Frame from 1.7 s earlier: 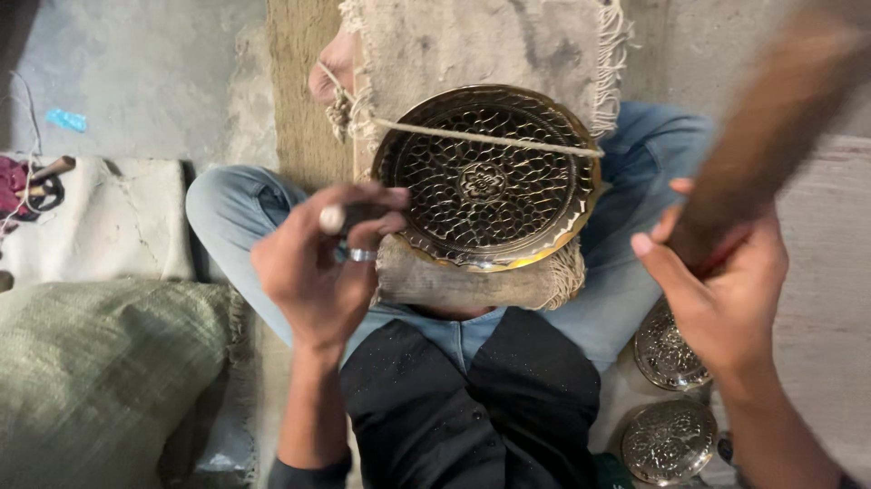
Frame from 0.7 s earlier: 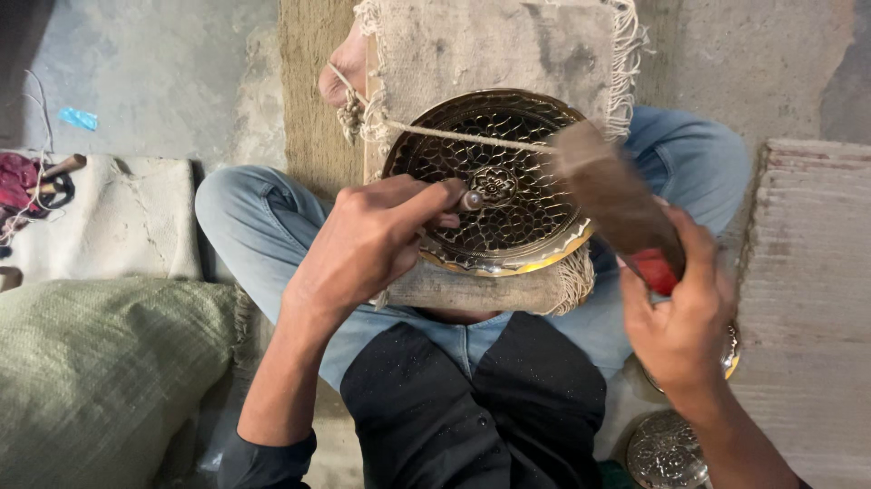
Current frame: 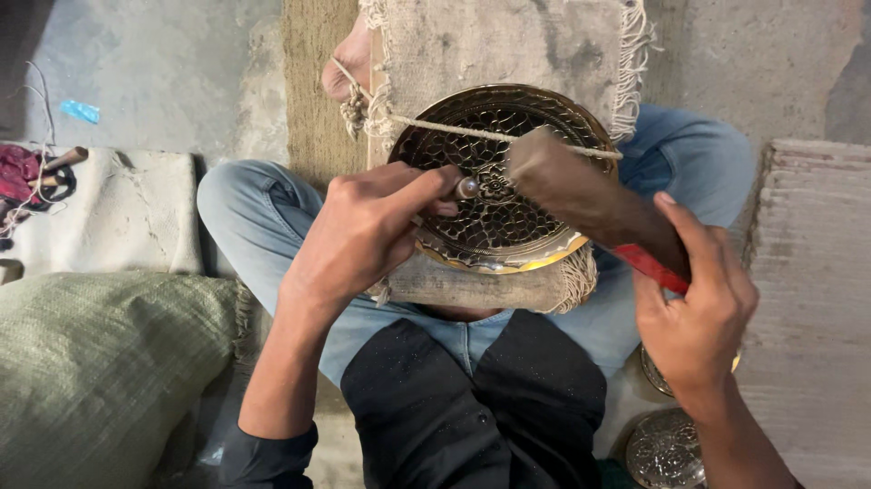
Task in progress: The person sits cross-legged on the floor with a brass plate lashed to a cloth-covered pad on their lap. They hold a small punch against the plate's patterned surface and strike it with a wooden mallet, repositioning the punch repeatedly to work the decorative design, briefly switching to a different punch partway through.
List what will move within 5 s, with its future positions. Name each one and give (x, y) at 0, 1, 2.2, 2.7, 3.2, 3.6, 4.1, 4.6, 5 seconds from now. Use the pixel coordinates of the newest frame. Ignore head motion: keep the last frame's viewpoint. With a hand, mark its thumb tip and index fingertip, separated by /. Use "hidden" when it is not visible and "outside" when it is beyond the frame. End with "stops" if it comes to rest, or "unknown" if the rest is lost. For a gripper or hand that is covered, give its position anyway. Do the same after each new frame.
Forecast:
wooden mallet with red tape: (599, 208) (638, 191) (596, 212) (574, 203) (636, 206) (582, 203) (617, 201) (574, 208) (590, 219)
small metal punch: (467, 189) (465, 189) (464, 185) (457, 178) (463, 179) (460, 176) (458, 177) (457, 181) (388, 185)
left hand: (404, 229)/(450, 171) (403, 221)/(450, 172) (406, 216)/(446, 166) (402, 212)/(447, 162) (402, 215)/(444, 162) (403, 211)/(442, 164) (401, 218)/(439, 171) (394, 213)/(440, 169) (383, 189)/(415, 185)
right hand: (638, 248)/(670, 206) (625, 256)/(651, 203) (646, 236)/(685, 200) (634, 239)/(655, 193) (643, 247)/(671, 207) (638, 250)/(666, 209) (629, 255)/(668, 208) (625, 262)/(645, 212) (622, 274)/(650, 233)

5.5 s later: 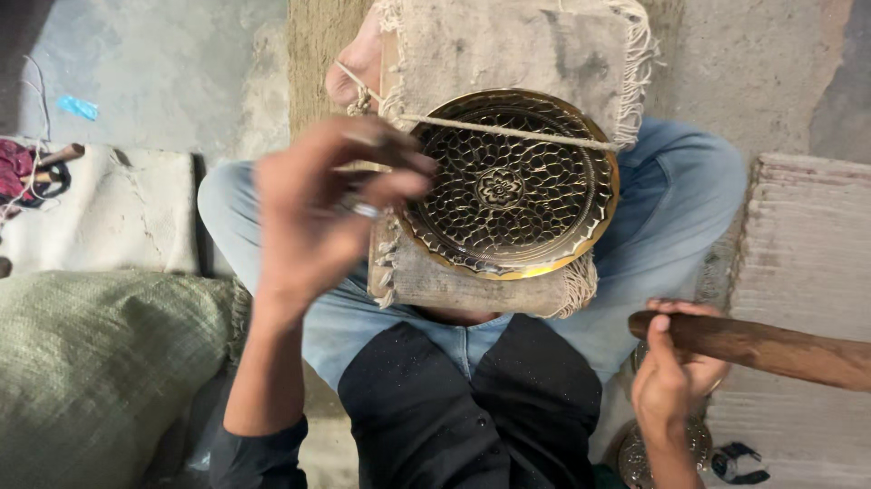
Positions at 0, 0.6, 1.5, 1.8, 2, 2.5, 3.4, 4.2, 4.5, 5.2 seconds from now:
wooden mallet with red tape: (765, 346) (720, 270) (665, 210) (592, 210) (608, 206) (650, 202) (594, 213) (770, 192) (599, 220) (611, 215)
small metal punch: (388, 149) (507, 199) (489, 202) (478, 199) (490, 202) (491, 204) (482, 198) (501, 204) (488, 197) (500, 203)
left hand: (420, 176)/(405, 142) (450, 225)/(489, 195) (433, 231)/(479, 189) (433, 231)/(481, 186) (433, 232)/(478, 190) (431, 230)/(482, 190) (431, 234)/(481, 195) (433, 231)/(480, 195) (432, 233)/(483, 197) (438, 226)/(482, 197)
right hand: (657, 318)/(683, 313) (640, 306)/(662, 294) (681, 232)/(703, 214) (674, 228)/(696, 206) (674, 230)/(705, 212) (669, 237)/(687, 219) (663, 230)/(691, 218) (664, 236)/(685, 236) (678, 245)/(698, 227) (668, 254)/(696, 238)

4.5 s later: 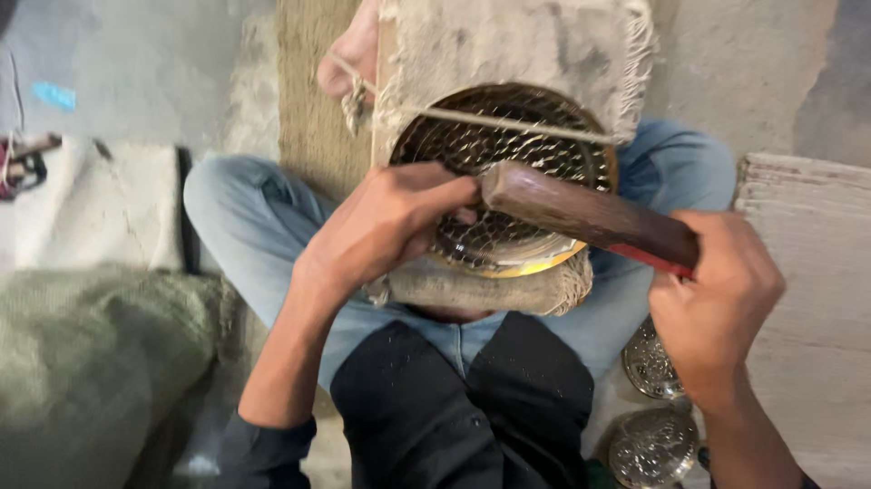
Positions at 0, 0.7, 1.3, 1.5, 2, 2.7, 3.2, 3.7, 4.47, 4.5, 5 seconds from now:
wooden mallet with red tape: (591, 217) (602, 213) (595, 210) (727, 209) (617, 212) (587, 216) (654, 205) (667, 213) (666, 219) (768, 227) (654, 222)
small metal punch: (482, 194) (494, 200) (489, 193) (504, 193) (502, 194) (483, 191) (499, 199) (505, 199) (501, 203) (502, 202) (491, 205)
right hand: (667, 243)/(687, 225) (657, 251)/(685, 236) (668, 254)/(687, 234) (661, 240)/(690, 252) (655, 239)/(681, 231) (657, 240)/(680, 224) (655, 243)/(679, 234) (642, 249)/(672, 236) (651, 256)/(681, 242) (651, 254)/(683, 244) (634, 257)/(659, 248)

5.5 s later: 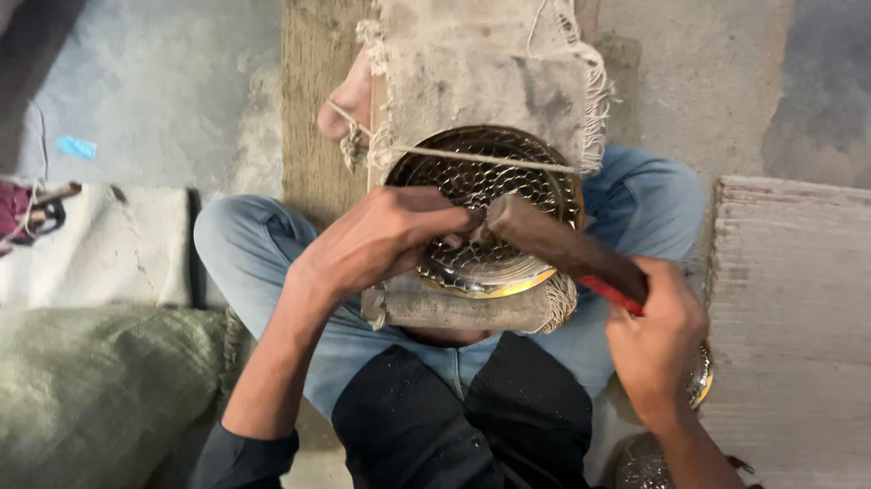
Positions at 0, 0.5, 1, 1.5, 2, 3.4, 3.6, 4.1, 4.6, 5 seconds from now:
wooden mallet with red tape: (569, 250) (765, 239) (570, 232) (548, 225) (585, 222) (582, 212) (637, 198) (748, 159) (602, 204) (567, 208)
small metal punch: (480, 231) (484, 212) (466, 212) (449, 210) (462, 213) (456, 205) stops
left hand: (423, 244)/(464, 222) (429, 231)/(474, 198) (411, 245)/(454, 208) (408, 246)/(446, 213) (410, 244)/(449, 213) (414, 231)/(446, 198) (414, 234)/(445, 199) (417, 232)/(451, 193) (413, 235)/(447, 200) (415, 235)/(438, 208)
right hand: (622, 290)/(635, 265) (652, 295)/(698, 268) (643, 254)/(653, 210) (625, 262)/(623, 213) (628, 260)/(637, 217) (642, 224)/(652, 184) (648, 228)/(657, 190) (643, 219)/(688, 195) (652, 229)/(657, 192) (643, 239)/(650, 201)

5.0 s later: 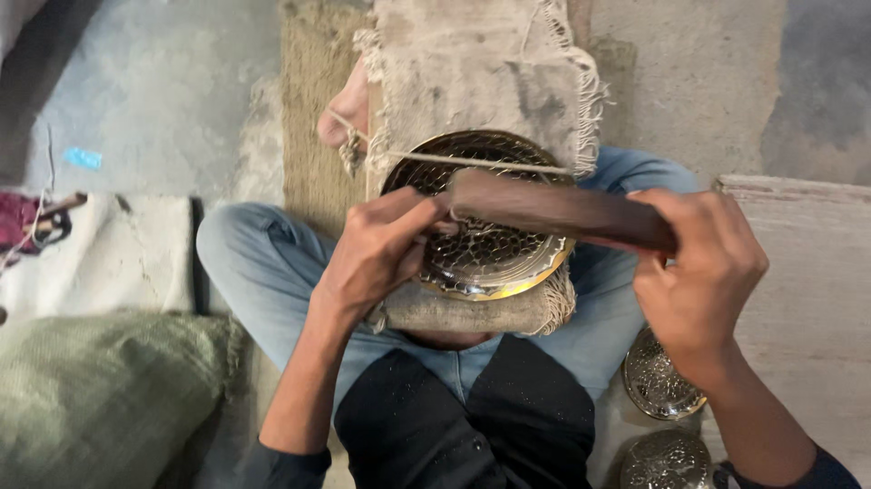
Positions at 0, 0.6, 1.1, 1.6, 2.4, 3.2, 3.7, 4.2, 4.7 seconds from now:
wooden mallet with red tape: (565, 211) (553, 213) (562, 219) (731, 244) (597, 246) (588, 241) (558, 254) (755, 227) (572, 221)
small metal punch: (452, 212) (450, 224) (461, 218) (497, 218) (492, 225) (479, 225) (460, 229) (482, 230) (459, 229)
left hand: (415, 240)/(437, 212) (414, 240)/(448, 203) (416, 243)/(448, 214) (436, 232)/(484, 209) (436, 237)/(481, 218) (427, 251)/(465, 216) (426, 253)/(461, 224) (436, 250)/(471, 216) (432, 249)/(458, 220)
right hand: (641, 240)/(647, 202) (640, 225)/(659, 194) (642, 256)/(646, 221) (637, 313)/(661, 279) (623, 290)/(652, 250) (628, 273)/(654, 229) (622, 292)/(632, 241) (631, 274)/(684, 232) (660, 231)/(642, 185)

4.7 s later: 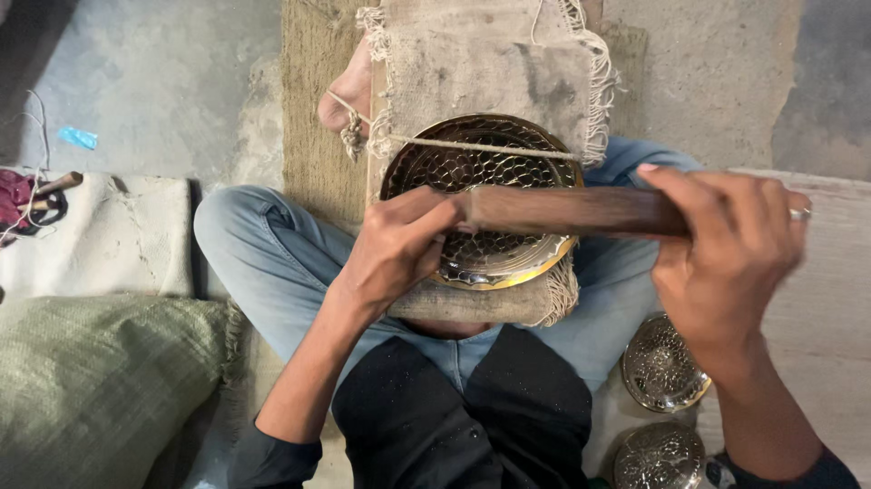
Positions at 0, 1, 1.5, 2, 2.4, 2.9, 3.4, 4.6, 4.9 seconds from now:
wooden mallet with red tape: (577, 212) (599, 203) (775, 243) (693, 235) (594, 204) (759, 167) (583, 194) (768, 195) (753, 294)
small metal punch: (461, 217) (481, 211) (444, 190) (496, 206) (482, 207) (494, 200) (481, 199) (286, 157) (394, 182)
left hand: (433, 237)/(460, 209) (434, 235)/(467, 201) (445, 204)/(461, 178) (442, 216)/(487, 191) (441, 225)/(478, 201) (438, 226)/(478, 195) (437, 224)/(485, 186) (334, 147)/(305, 133) (431, 202)/(433, 174)
right hand: (666, 224)/(650, 177) (629, 211)/(651, 181) (656, 250)/(696, 224) (634, 269)/(672, 240) (681, 218)/(671, 175) (635, 201)/(686, 163) (669, 215)/(650, 173) (647, 241)/(694, 210) (654, 287)/(677, 280)

